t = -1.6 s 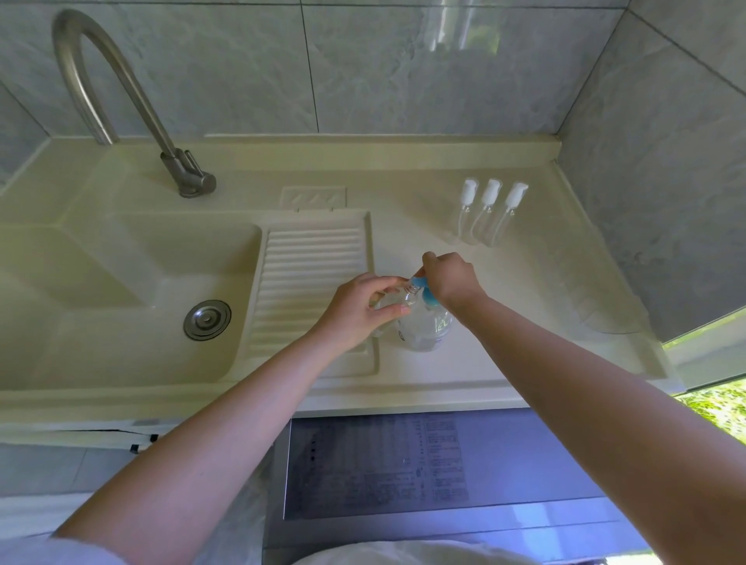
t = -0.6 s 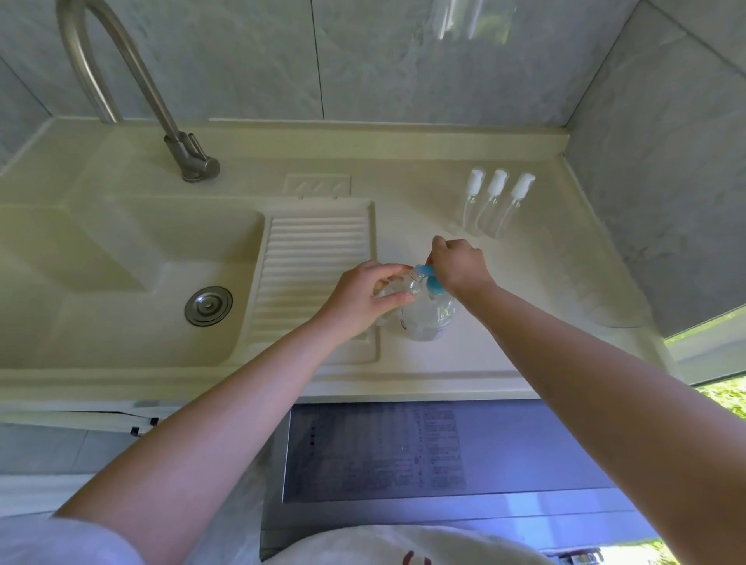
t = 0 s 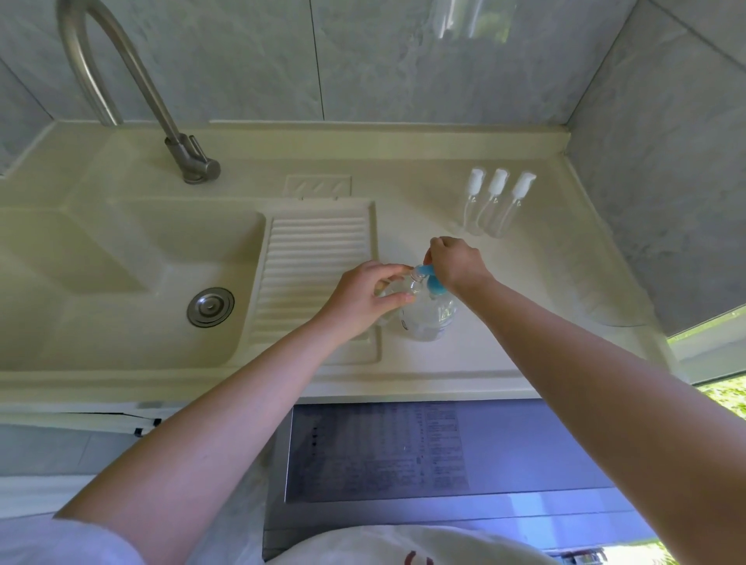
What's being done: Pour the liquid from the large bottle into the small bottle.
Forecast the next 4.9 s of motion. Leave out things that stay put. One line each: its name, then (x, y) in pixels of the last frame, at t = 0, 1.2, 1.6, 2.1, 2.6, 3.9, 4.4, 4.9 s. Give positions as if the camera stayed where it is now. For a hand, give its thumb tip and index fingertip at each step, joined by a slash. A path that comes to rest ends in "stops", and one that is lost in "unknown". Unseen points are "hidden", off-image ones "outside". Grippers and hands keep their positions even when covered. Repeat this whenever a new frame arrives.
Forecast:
right hand: (441, 242)/(431, 258) (440, 249)/(425, 261) (435, 244)/(422, 260) (440, 252)/(423, 261) (441, 248)/(424, 259) (436, 257)/(431, 259) stops

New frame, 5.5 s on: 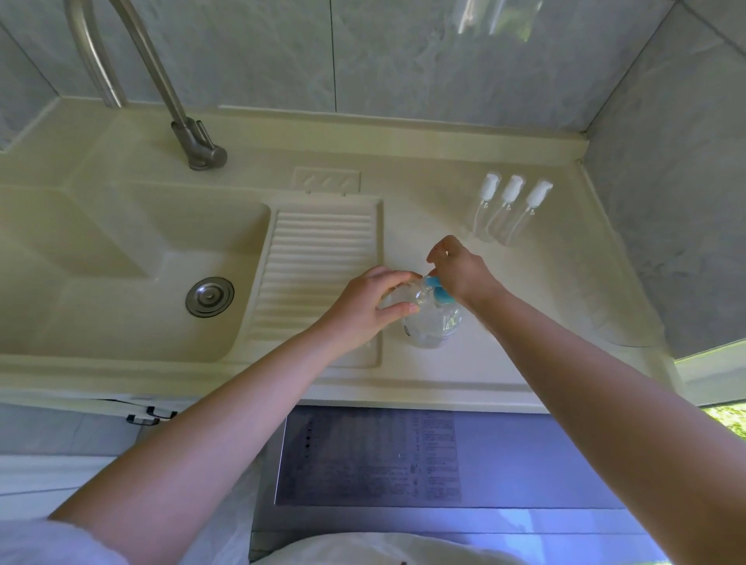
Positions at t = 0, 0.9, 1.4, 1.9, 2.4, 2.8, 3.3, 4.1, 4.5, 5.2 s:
right hand: (448, 261)/(435, 263) (444, 249)/(437, 257) (440, 248)/(436, 259) (443, 247)/(437, 261) (441, 248)/(433, 263) (444, 249)/(433, 263) (447, 251)/(435, 262) (441, 242)/(433, 260) stops

